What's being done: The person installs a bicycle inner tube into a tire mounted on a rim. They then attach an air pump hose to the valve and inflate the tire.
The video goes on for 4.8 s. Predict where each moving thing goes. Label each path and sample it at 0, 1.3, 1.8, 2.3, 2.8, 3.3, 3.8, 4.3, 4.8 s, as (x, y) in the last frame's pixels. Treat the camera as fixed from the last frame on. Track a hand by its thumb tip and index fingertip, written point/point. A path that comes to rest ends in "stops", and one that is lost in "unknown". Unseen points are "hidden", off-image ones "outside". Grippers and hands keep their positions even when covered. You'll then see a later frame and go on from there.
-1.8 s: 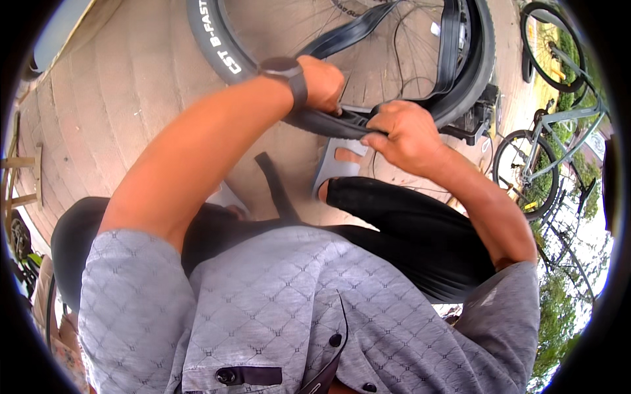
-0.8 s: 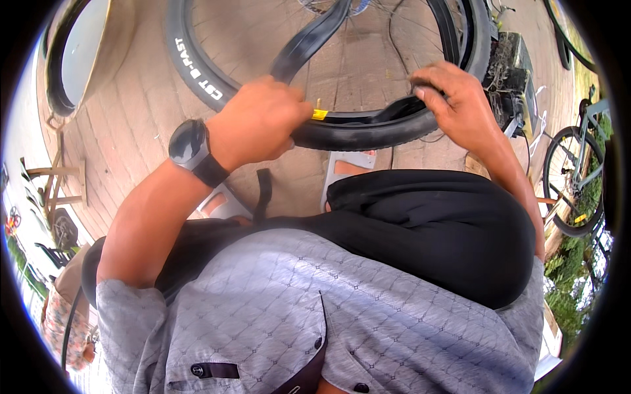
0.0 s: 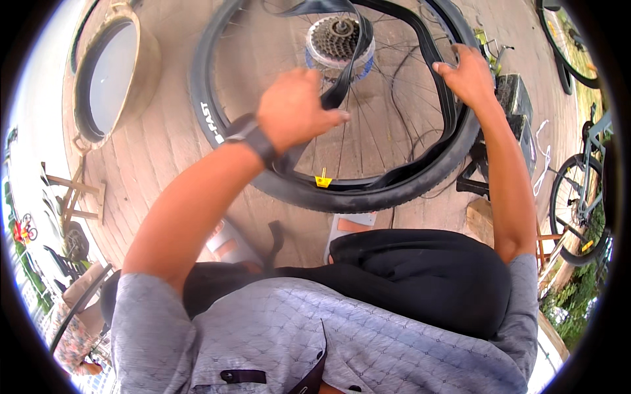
bicycle wheel with black tire: (337, 79) (325, 116) (331, 124) (330, 136) (320, 140) (323, 140) (323, 140) (322, 134) (320, 115)
black rubber inner tube: (340, 87) (287, 119) (286, 126) (282, 141) (277, 146) (279, 142) (278, 143) (279, 138) (253, 126)
left hand: (336, 112)/(314, 81) (269, 196)/(296, 165) (265, 194)/(299, 168) (267, 210)/(281, 177) (263, 211)/(284, 185) (273, 217)/(281, 192) (279, 208)/(290, 190) (267, 204)/(278, 187) (273, 196)/(278, 186)
right hand: (443, 59)/(455, 49) (406, 192)/(402, 160) (423, 196)/(406, 157) (436, 207)/(433, 183) (438, 202)/(424, 175) (400, 216)/(388, 182) (393, 208)/(384, 186) (392, 210)/(382, 196) (398, 206)/(388, 195)

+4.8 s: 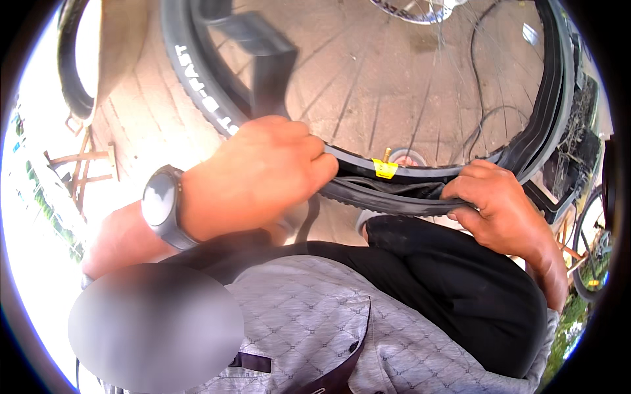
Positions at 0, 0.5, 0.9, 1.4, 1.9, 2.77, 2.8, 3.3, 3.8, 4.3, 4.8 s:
bicycle wheel with black tire: (380, 64) (371, 7) (360, 3) outside (373, 5) outside outside (358, 7) (382, 7) stops
black rubber inner tube: (271, 74) (273, 38) (222, 28) outside (431, 12) outside outside outside outside (237, 9) (194, 4)
left hand: (300, 182)/(307, 171) (320, 187)/(321, 178) (317, 174)/(320, 169) (327, 170)/(330, 164) (320, 165)/(326, 161) (318, 163)/(324, 159) (319, 163)/(325, 158) (326, 178)/(327, 170) (217, 38)/(165, 33) (187, 41)/(178, 44) (181, 44)/(162, 33)
right hand: (460, 215)/(454, 199) (319, 54)/(328, 14) unknown

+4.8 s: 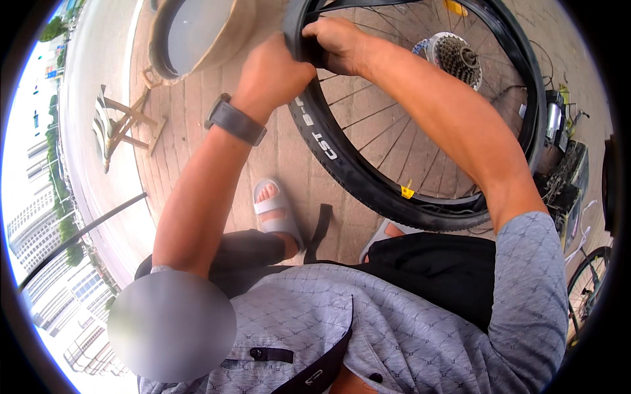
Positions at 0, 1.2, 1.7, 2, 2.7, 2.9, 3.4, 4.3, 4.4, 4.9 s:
bicycle wheel with black tire: (424, 89) (421, 74) (418, 73) (420, 81) (416, 113) (417, 121) (407, 123) (415, 113) (419, 109) (423, 112)
black rubber inner tube: (315, 44) outside outside (504, 41) (481, 191) (490, 187) (482, 193) (497, 174) (498, 172) (490, 182)
left hand: (305, 67)/(288, 51) (309, 81)/(279, 46) (308, 85)/(283, 49) (311, 86)/(280, 50) (373, 203)/(377, 197) (369, 197)/(371, 195) (368, 198)/(372, 195) (410, 214)/(417, 211) (404, 213)/(409, 210) (345, 191)/(359, 182)
right hand: (298, 32)/(289, 32) outside outside outside (501, 186)/(499, 178) (466, 221)/(466, 205) (433, 233)/(437, 218) (473, 219)/(475, 207) (473, 221)/(475, 208) (463, 217)/(462, 199)

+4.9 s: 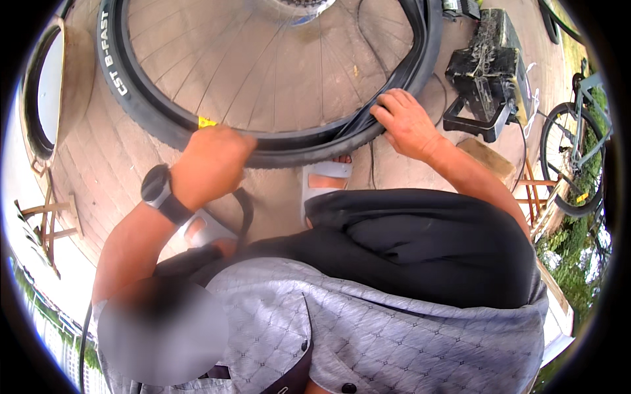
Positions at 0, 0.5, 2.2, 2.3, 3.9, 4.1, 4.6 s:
bicycle wheel with black tire: (276, 39) (276, 49) (275, 30) (277, 34) (273, 6) (277, 9) (282, 28)
black rubber inner tube: (399, 77) (410, 61) (384, 47) (384, 49) (412, 72) (418, 59) (381, 86)
left hand: (233, 169)/(240, 152) (299, 159)/(301, 154) (284, 166)/(291, 152) (283, 167)/(289, 152) (289, 167)/(293, 157) (285, 164)/(291, 156) (240, 162)/(254, 152)
right hand: (388, 128)/(375, 109) (393, 131)/(386, 120) (383, 146)/(366, 109) (384, 145)/(368, 111) (439, 30)/(453, 17) (442, 41)/(468, 23) (408, 133)/(401, 97)

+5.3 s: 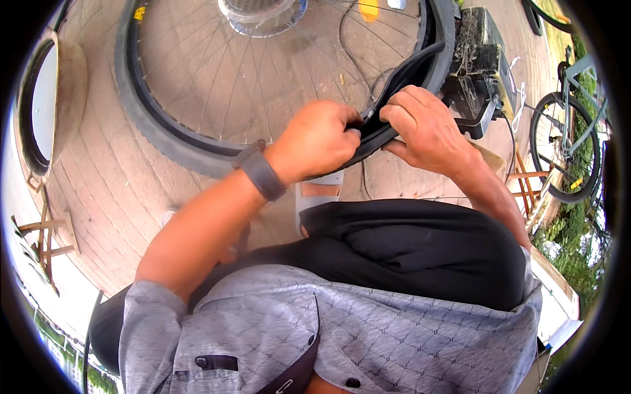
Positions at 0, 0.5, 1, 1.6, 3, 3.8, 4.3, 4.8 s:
bicycle wheel with black tire: (276, 44) (277, 38) (272, 46) (271, 28) (272, 38) (272, 37) (272, 30) (269, 19)
black rubber inner tube: (394, 84) (370, 120) (403, 64) (400, 23) (390, 96) (359, 127) (355, 128) hidden
left hand: (356, 135)/(352, 129) (337, 171)/(330, 162) (287, 184)/(285, 168) (309, 176)/(309, 161) (277, 174)/(278, 165) (262, 169)/(264, 159) (240, 167)/(246, 161) (177, 154)/(178, 143)
right hand: (392, 142)/(389, 116) (402, 137)/(383, 93) (378, 157)/(387, 140) (395, 142)/(376, 118) (390, 144)/(389, 132) (399, 125)/(396, 118) (397, 129)/(396, 112) (360, 155)/(361, 136)

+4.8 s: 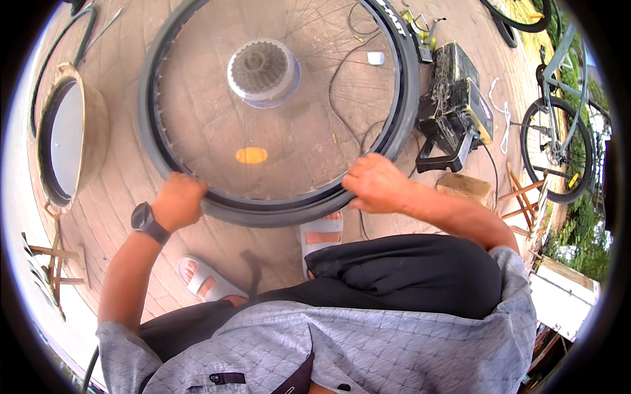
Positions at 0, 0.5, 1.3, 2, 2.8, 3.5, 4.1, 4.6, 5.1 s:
bicycle wheel with black tire: (271, 91) (268, 89) (276, 94) (282, 114) (284, 117) (279, 124) (281, 116) (280, 110) (275, 105)
left hand: (197, 206)/(198, 197) (259, 224)/(265, 197) (183, 172)/(193, 147) (341, 182)/(337, 167) (345, 161)/(346, 158) (317, 203)/(308, 190) (317, 201)/(308, 194) stops
right hand: (355, 203)/(354, 187) (401, 98)/(419, 70) (396, 120)/(395, 119) (371, 158)/(366, 155) (364, 167)/(360, 163) (369, 160)/(369, 154) (375, 151)/(371, 150) (393, 131)/(381, 132) (402, 115)/(390, 118)

